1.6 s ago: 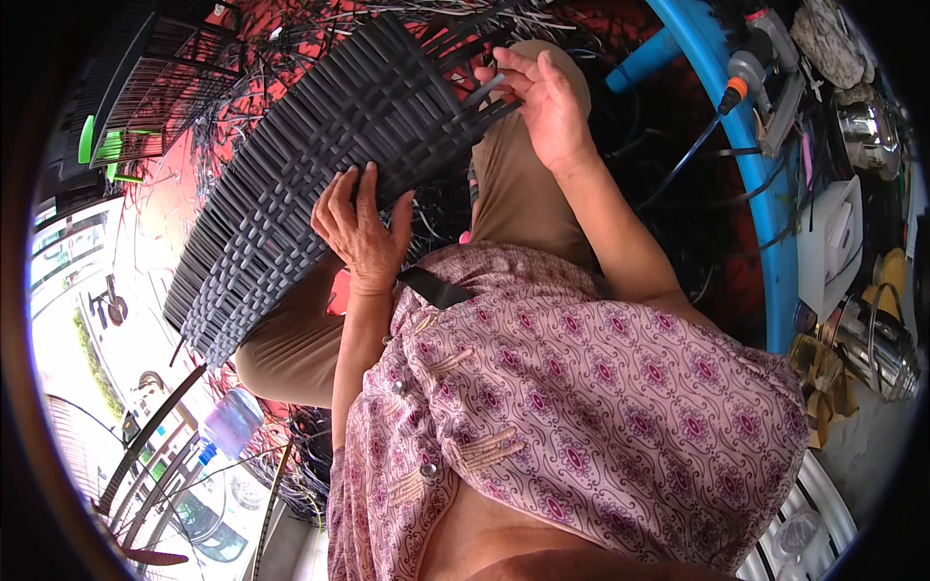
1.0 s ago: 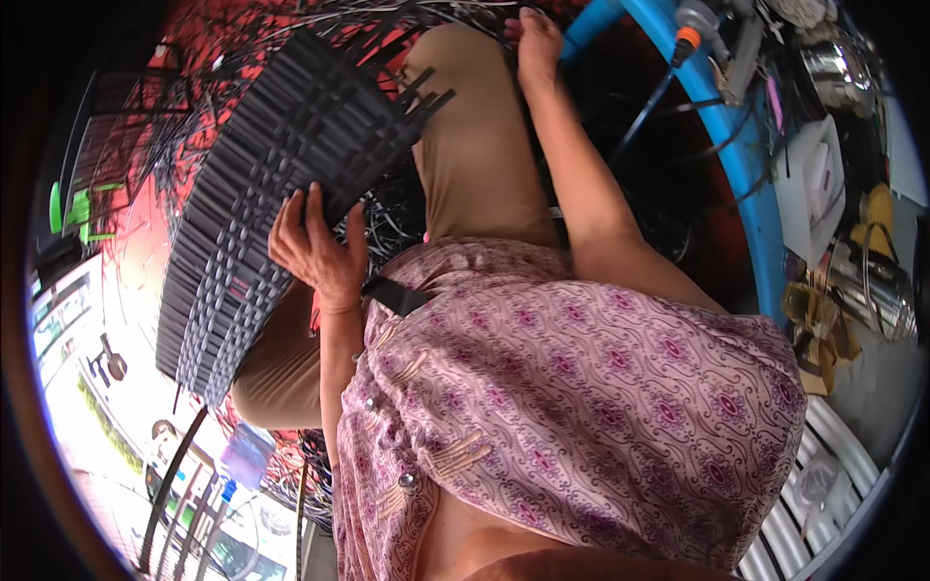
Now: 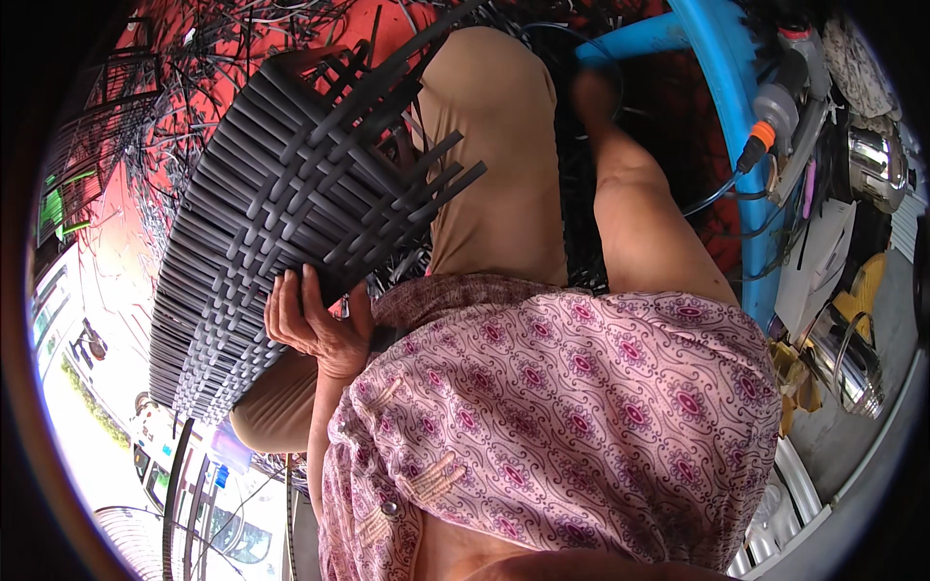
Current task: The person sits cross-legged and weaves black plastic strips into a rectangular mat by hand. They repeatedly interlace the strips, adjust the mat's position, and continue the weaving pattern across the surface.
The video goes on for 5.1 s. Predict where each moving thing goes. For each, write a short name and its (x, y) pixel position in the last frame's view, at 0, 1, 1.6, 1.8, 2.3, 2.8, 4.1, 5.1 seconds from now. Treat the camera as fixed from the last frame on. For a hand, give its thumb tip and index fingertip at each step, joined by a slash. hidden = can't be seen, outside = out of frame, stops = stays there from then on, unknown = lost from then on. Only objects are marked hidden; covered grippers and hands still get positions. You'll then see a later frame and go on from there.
black woven rectangular panel: (259, 218) (255, 223) (239, 248) (236, 258) (226, 282) (210, 274) (233, 319) (233, 319)
long black plastic strip: hidden hidden (582, 6) outside (306, 6) (284, 30) (445, 273) (422, 244)
left hand: (360, 281)/(305, 266) (359, 269)/(306, 253) (359, 243)/(314, 225) (369, 228)/(324, 207) (359, 219)/(343, 186) (331, 238)/(314, 211) (426, 284)/(416, 285) (404, 255)/(401, 251)
right hand: (579, 75)/(584, 74) (582, 75)/(582, 79) (557, 18)/(549, 16) outside (323, 4)/(325, 4) (300, 35)/(325, 30) (462, 273)/(445, 264) (440, 241)/(444, 226)

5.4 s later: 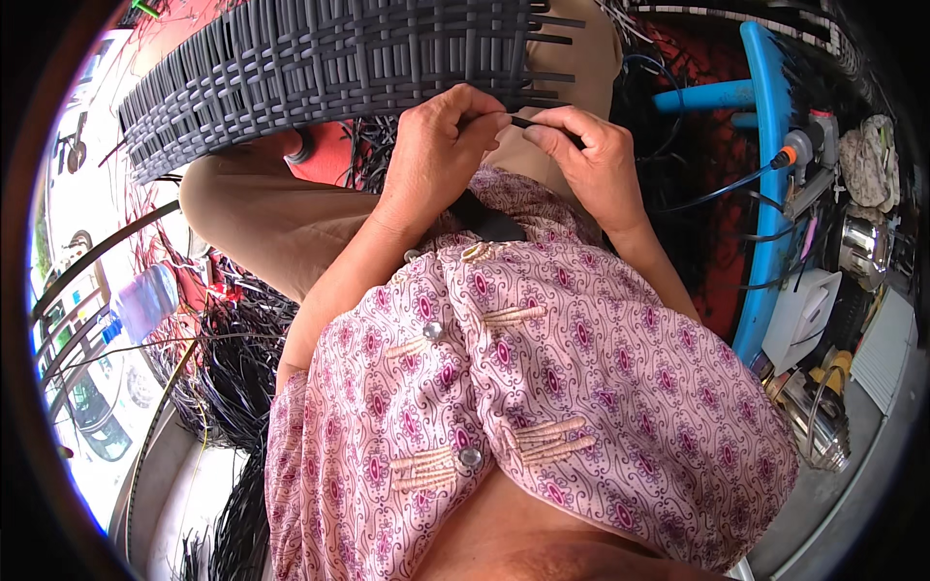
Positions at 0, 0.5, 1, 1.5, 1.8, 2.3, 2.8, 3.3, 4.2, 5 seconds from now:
black woven rectangular panel: (312, 65) (312, 65) (310, 61) (314, 56) (314, 56) (312, 58) (307, 61) (306, 67) (301, 70) (287, 74)
long black plastic strip: (519, 122) (527, 84) (530, 56) (522, 60) (513, 61) (502, 60) (455, 40) (479, 38) (442, 56) (403, 45)
left hand: (499, 120)/(494, 116) (499, 83)/(498, 77) (506, 54)/(477, 54) (490, 53)/(477, 50) (488, 55)/(478, 49) (490, 60)/(477, 52) (436, 44)/(428, 46) (450, 56)/(429, 58) (432, 59)/(423, 52) (368, 60)/(368, 63)
right hand: (528, 132)/(537, 118) (543, 95)/(549, 87) (544, 64)/(549, 58) (535, 61)/(537, 57) (523, 62)/(526, 61) (514, 60)/(532, 57) (466, 53)/(462, 33) (492, 36)/(479, 34) (452, 52)/(457, 47) (419, 51)/(418, 50)

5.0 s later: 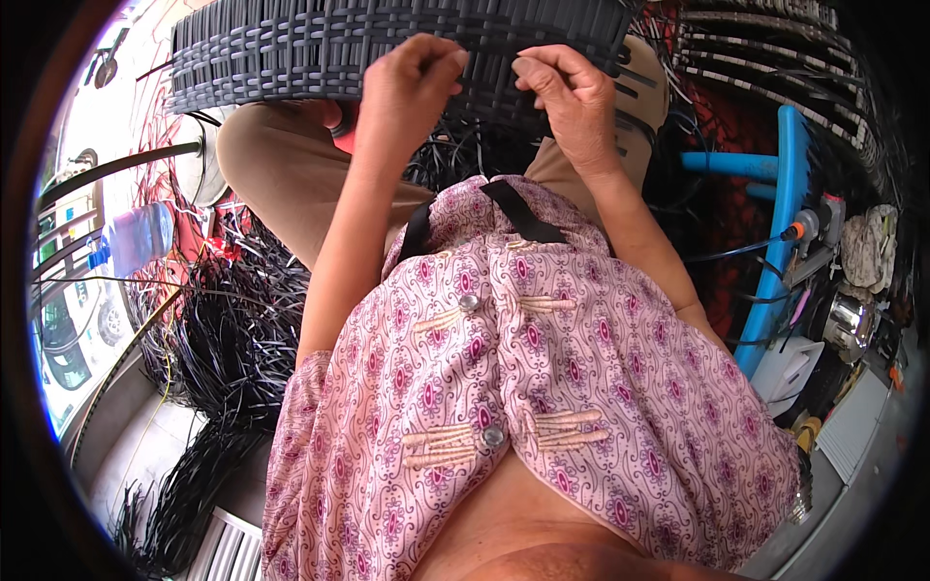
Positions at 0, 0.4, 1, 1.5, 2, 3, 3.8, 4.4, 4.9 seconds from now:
black woven rectangular panel: (381, 44) (386, 44) (384, 44) (383, 48) (383, 51) (382, 53) (369, 44) (361, 58) (367, 46)
long black plastic strip: (501, 54) (512, 62) (488, 69) (481, 66) (411, 55) (447, 64) (437, 64) (363, 51) (412, 47)
left hand: (464, 57)/(459, 59) (486, 63)/(465, 61) (467, 64)/(463, 58) (468, 65)/(456, 63) (390, 52)/(388, 55) (432, 59)/(424, 53) (427, 65)/(422, 58) (342, 58)/(344, 58) (399, 61)/(377, 59)
right hand: (518, 65)/(515, 64) (521, 71)/(523, 74) (496, 69)/(502, 68) (488, 62)/(501, 63) (434, 62)/(438, 42) (459, 67)/(459, 51) (445, 65)/(446, 54) (381, 62)/(383, 43) (414, 44)/(417, 44)

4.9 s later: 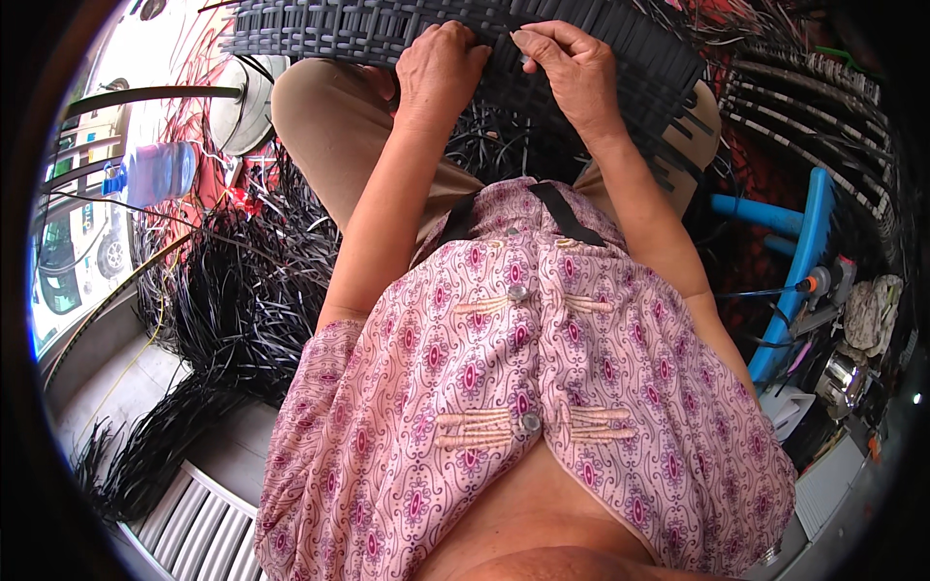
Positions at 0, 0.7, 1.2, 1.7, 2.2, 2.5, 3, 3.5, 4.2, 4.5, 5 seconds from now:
black woven rectangular panel: (458, 26) (461, 16) (463, 16) (467, 22) (464, 27) (464, 23) (454, 32) (454, 24) (453, 24) (460, 21) (448, 7)
long black plastic strip: (511, 38) (500, 49) (500, 45) (489, 53) (482, 51) (481, 49) (418, 31) (461, 23) (448, 42) (443, 42) (423, 43)
left hand: (485, 49)/(463, 41) (479, 45)/(467, 40) (485, 49)/(467, 43) (474, 44)/(467, 41) (473, 52)/(468, 38) (469, 49)/(463, 41) (393, 28)/(394, 30) (438, 42)/(421, 36) (430, 32)/(426, 28) (431, 37)/(428, 31) (409, 34)/(405, 39)
right hand: (516, 36)/(515, 37) (505, 50)/(511, 42) (509, 48)/(512, 44) (500, 56)/(503, 48) (493, 51)/(496, 47) (489, 50)/(498, 50) (437, 35)/(440, 21) (466, 20)/(465, 27) (456, 37)/(465, 39) (448, 37)/(460, 40) (432, 42)/(448, 35)

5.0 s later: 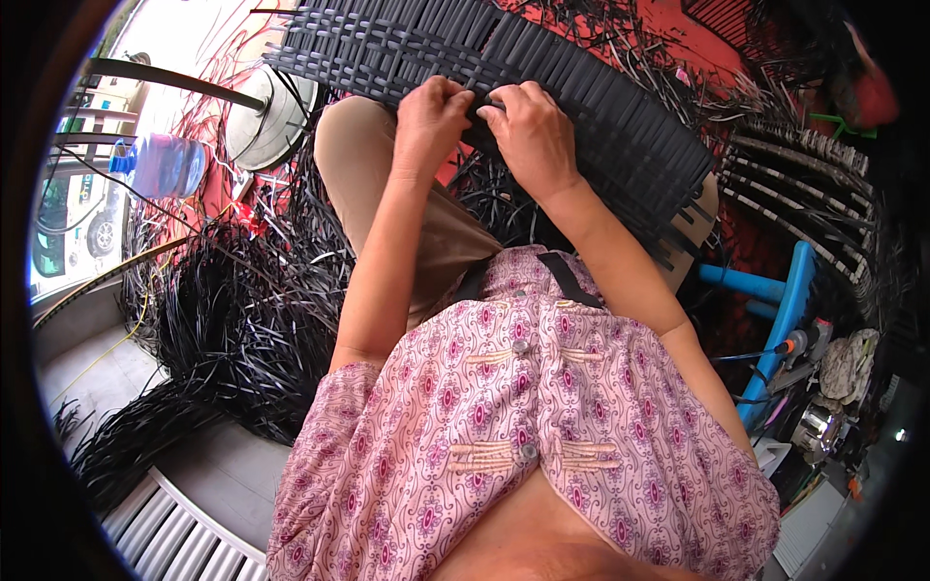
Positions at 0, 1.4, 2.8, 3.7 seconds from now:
black woven rectangular panel: (506, 76) (500, 84) (503, 94) (514, 83)
long black plastic strip: (477, 106) (464, 92) (439, 88) (435, 35)
left hand: (463, 94)/(457, 97) (449, 84)/(442, 80) (428, 84)/(424, 82) (410, 73)/(398, 68)
right hand: (488, 109)/(503, 105) (473, 92)/(477, 85) (446, 89)/(457, 75) (435, 48)/(436, 47)

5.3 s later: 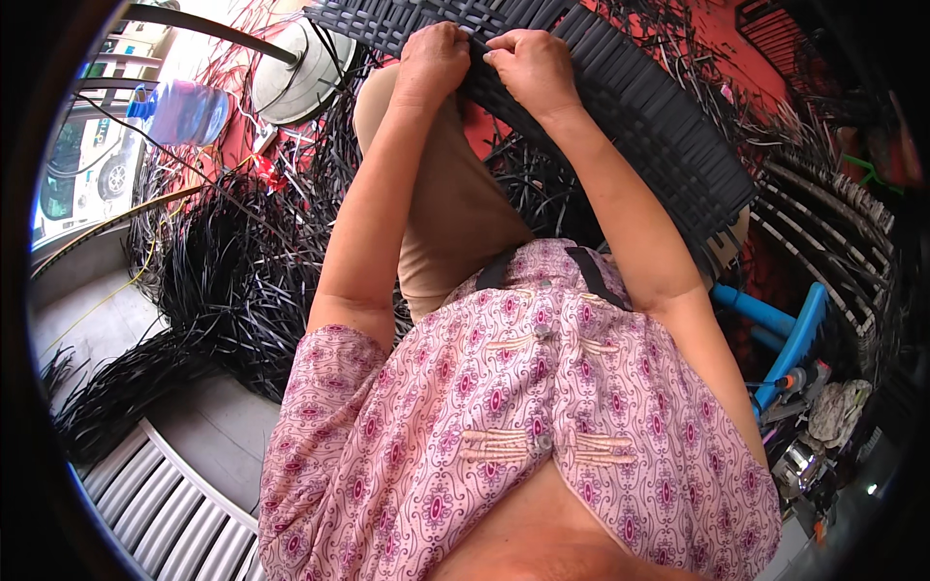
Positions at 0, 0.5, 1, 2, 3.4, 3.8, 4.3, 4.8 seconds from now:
black woven rectangular panel: (559, 76) (560, 77) (558, 68) (563, 81) (669, 145) (683, 159) (703, 161) (703, 161)
long black plastic strip: (480, 51) (474, 49) (479, 49) (391, 9) (583, 108) (588, 111) (617, 116) (696, 124)
left hand: (463, 44)/(464, 39) (462, 47)/(467, 41) (465, 49)/(461, 41) (382, 11)/(376, 5) (565, 106)/(569, 103) (576, 107)/(576, 104) (606, 109)/(602, 102) (663, 96)/(662, 87)
right hand: (488, 54)/(493, 45) (478, 49)/(483, 46) (485, 49)/(490, 47) (766, 200)/(769, 202) (825, 223)/(830, 226) (783, 146)/(794, 132) (631, 131)/(622, 112) (704, 139)/(691, 131)

